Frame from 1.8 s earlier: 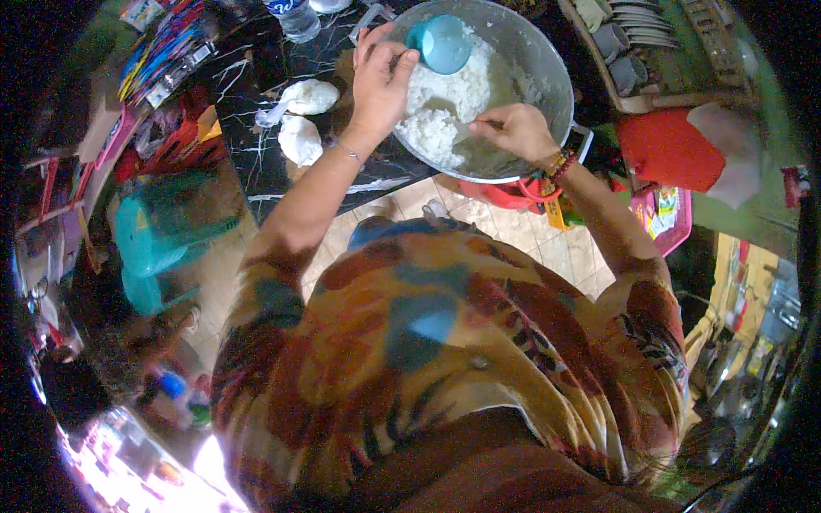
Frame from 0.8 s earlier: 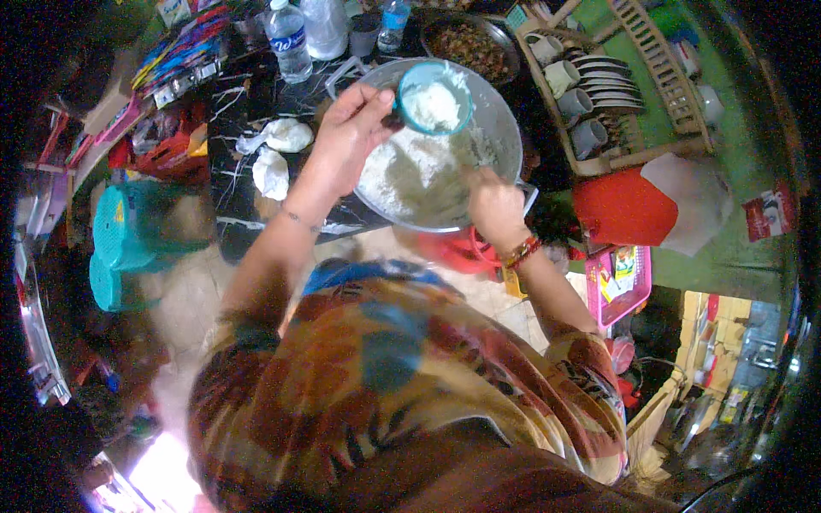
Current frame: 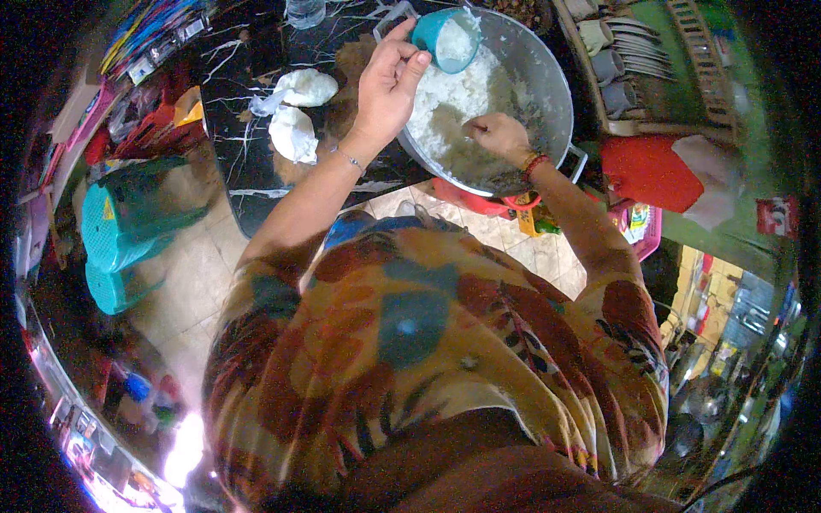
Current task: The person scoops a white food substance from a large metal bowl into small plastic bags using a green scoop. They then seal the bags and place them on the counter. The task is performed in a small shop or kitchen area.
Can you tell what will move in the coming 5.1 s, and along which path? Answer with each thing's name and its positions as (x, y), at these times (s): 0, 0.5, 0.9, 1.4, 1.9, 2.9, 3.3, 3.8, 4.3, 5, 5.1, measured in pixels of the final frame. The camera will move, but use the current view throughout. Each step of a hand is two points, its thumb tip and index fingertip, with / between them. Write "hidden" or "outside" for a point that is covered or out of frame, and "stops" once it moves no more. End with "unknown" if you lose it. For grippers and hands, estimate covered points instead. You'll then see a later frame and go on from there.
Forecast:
teal plastic measuring cup: (448, 41) (445, 39) (447, 38) (495, 82) (465, 67) (450, 38) (450, 38) (448, 41) (485, 93) (464, 66) (467, 74)
translucent white rice paddle: (455, 128) (443, 126) (541, 104) (529, 85) (495, 82) (456, 113) (431, 120) (523, 91) (521, 89) (525, 84) (502, 86)
left hand: (429, 58)/(421, 55) (427, 55)/(421, 54) (431, 37)/(425, 46) (455, 47)/(453, 59) (441, 52)/(439, 60) (434, 56)/(425, 55) (432, 54)/(423, 53) (423, 35)/(420, 39) (439, 70)/(441, 76) (406, 68)/(413, 73) (414, 69)/(419, 75)
right hand: (468, 130)/(468, 127) (461, 123)/(459, 120) (559, 131)/(558, 108) (544, 155)/(545, 120) (523, 126)/(515, 115) (475, 117)/(475, 114) (450, 127)/(450, 120) (536, 124)/(536, 111) (544, 155)/(540, 118) (537, 115)/(527, 110) (530, 118)/(515, 116)

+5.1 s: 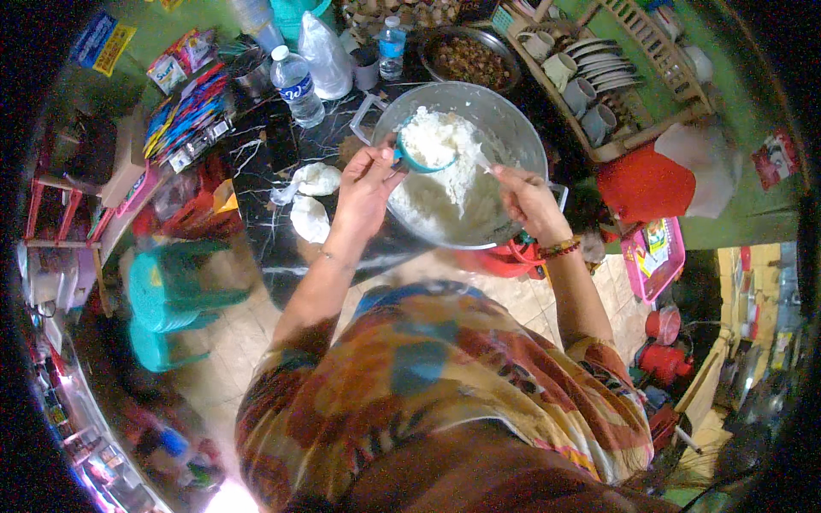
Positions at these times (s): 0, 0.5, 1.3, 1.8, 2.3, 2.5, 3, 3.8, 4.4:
teal plastic measuring cup: (426, 145) (435, 132) (441, 152) (444, 167) (464, 167) (464, 167) (464, 167) hidden hidden
translucent white rice paddle: (468, 147) (467, 152) (478, 157) (494, 147) (497, 199) stops
small clear plastic bag: hidden hidden hidden hidden hidden hidden hidden (377, 177) (410, 168)
left hand: (383, 151)/(388, 155) (425, 138)/(425, 142) (403, 147)/(408, 149) (425, 154)/(426, 155) (426, 83)/(426, 82) (353, 40)/(359, 24) outside (392, 177)/(389, 161) (353, 185)/(341, 160)
right hand: (499, 169)/(489, 171) (499, 176)/(497, 180) (513, 179)/(511, 176) (509, 167)/(515, 168) (566, 227)/(568, 214) (574, 268)/(576, 258) (554, 177)/(513, 174) (398, 235)/(405, 177) (468, 162)/(464, 146)

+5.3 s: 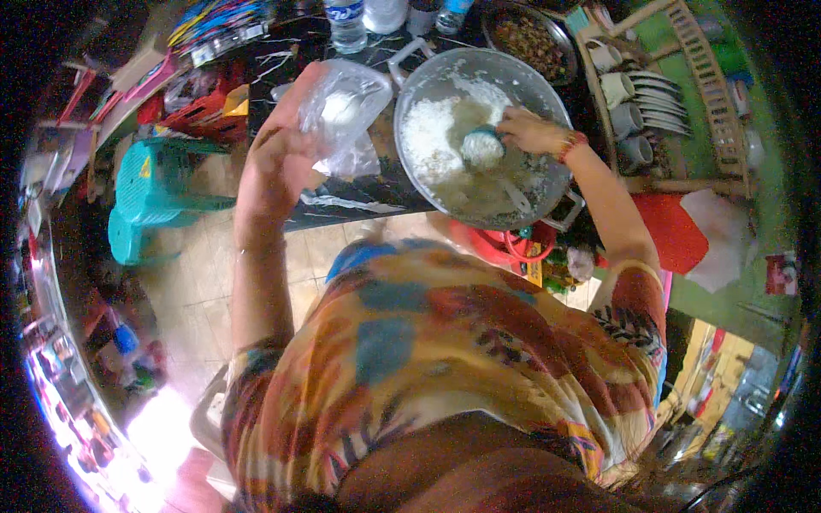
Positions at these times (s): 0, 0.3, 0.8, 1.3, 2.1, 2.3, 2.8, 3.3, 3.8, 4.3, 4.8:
teal plastic measuring cup: (482, 146) (527, 112) (522, 128) (532, 101) (497, 131) (481, 122) (452, 149) (464, 130) (593, 51) (586, 54) (461, 157)
small clear plastic bag: (344, 109) (456, 93) (509, 152) (503, 142) (417, 160) (352, 185) (307, 166) (294, 132) (408, 54) (451, 85) (371, 148)
left hand: (312, 139)/(326, 73) (423, 99)/(453, 45) (518, 144)/(503, 80) (495, 137)/(500, 82) (348, 180)/(351, 108) (311, 212)/(297, 155) (273, 187)/(272, 143) (265, 150)/(276, 106) (373, 75)/(388, 8) (417, 84)/(408, 15) (308, 150)/(315, 121)
right hand: (508, 140)/(504, 136) (568, 102)/(539, 82) (510, 98)/(512, 94) (522, 65)/(527, 58) (516, 112)/(522, 110) (494, 121)/(500, 121) (459, 166)/(466, 158) (482, 145)/(484, 151) (568, 97)/(578, 111) (601, 111)/(601, 121) (418, 147)/(423, 134)

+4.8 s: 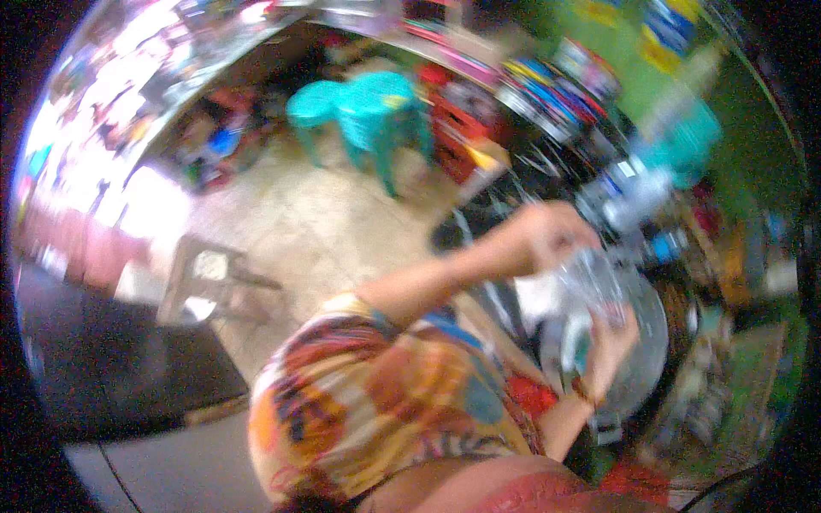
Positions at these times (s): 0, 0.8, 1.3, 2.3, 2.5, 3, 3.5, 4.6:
small clear plastic bag: (584, 285) (493, 201) (497, 199) (475, 226) (487, 211) (464, 247) (459, 240) (466, 234)
left hand: (575, 251)/(593, 244) (480, 231)/(505, 192) (466, 191)/(472, 181) (492, 192)/(495, 193) (495, 201)/(494, 200) (475, 240)/(479, 239) (468, 232)/(472, 229) (489, 215)/(490, 213)
right hand: (591, 310)/(601, 306) (510, 199)/(510, 190) (439, 216)/(482, 174) (524, 215)/(520, 212) (475, 214)/(472, 211) (491, 236)/(494, 239) (471, 232)/(475, 229) (473, 236)/(478, 230)

